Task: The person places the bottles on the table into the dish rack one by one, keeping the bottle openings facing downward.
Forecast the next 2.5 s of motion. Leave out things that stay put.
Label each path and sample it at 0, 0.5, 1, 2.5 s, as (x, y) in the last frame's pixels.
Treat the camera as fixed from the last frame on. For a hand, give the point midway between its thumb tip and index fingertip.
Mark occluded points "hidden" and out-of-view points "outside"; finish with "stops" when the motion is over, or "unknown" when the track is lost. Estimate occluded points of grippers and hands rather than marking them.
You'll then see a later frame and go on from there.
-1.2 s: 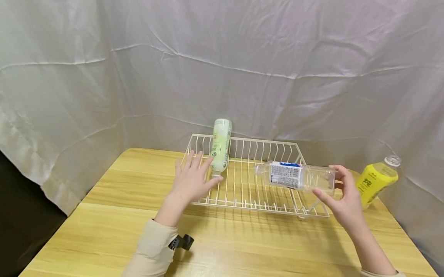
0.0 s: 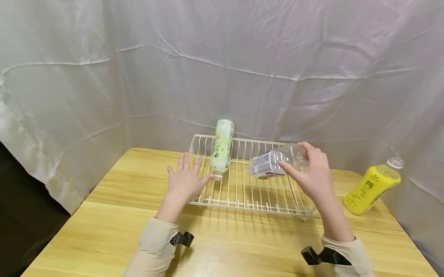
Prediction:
clear plastic bottle with blue and white label: (276, 162) (268, 165) (258, 161) (252, 154)
right hand: (291, 154) (277, 153) (265, 142) (255, 132)

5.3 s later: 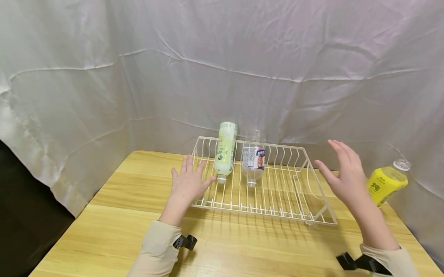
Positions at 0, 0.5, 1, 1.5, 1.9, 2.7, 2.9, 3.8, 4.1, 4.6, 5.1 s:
yellow-labeled plastic bottle: (380, 189) (380, 189) (380, 189) (380, 189) (380, 189) (380, 189) (380, 189) (378, 190) (375, 191) (365, 188) (354, 183)
right hand: (324, 152) (342, 180) (355, 189) (378, 191) (379, 197) (373, 206) (370, 206) (370, 207) (373, 205) (375, 203) (372, 197)

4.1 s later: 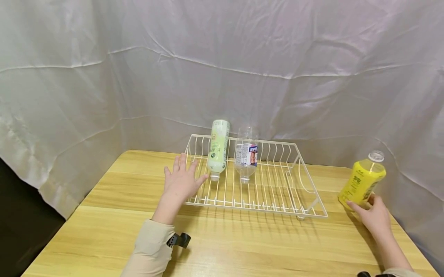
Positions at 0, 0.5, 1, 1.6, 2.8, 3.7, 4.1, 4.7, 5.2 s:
yellow-labeled plastic bottle: (362, 183) (353, 181) (342, 177) (331, 173) (304, 181) (285, 192) (282, 194) (283, 190) (284, 188)
right hand: (361, 197) (362, 195) (359, 189) (355, 183) (332, 187) (312, 197) (310, 201) (315, 194) (319, 190)

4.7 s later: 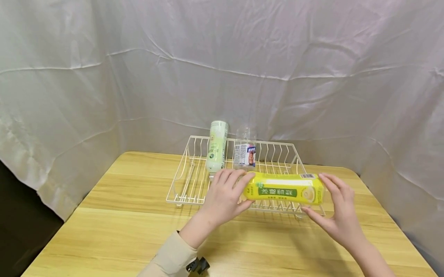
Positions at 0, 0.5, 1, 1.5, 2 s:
yellow-labeled plastic bottle: (281, 189) (282, 187) (283, 190) (288, 186) (307, 175)
left hand: (255, 186) (255, 186) (256, 186) (254, 183) (243, 174)
right hand: (313, 193) (316, 189) (316, 192) (323, 190) (341, 182)

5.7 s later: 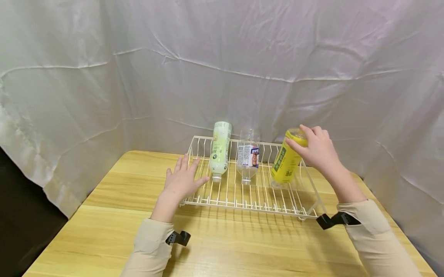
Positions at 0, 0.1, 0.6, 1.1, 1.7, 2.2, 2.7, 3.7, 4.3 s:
yellow-labeled plastic bottle: (289, 158) (287, 158) (282, 154) stops
right hand: (295, 132) (293, 130) (287, 126) (284, 124) (285, 128) (283, 133) (281, 134) (285, 122) (309, 126)

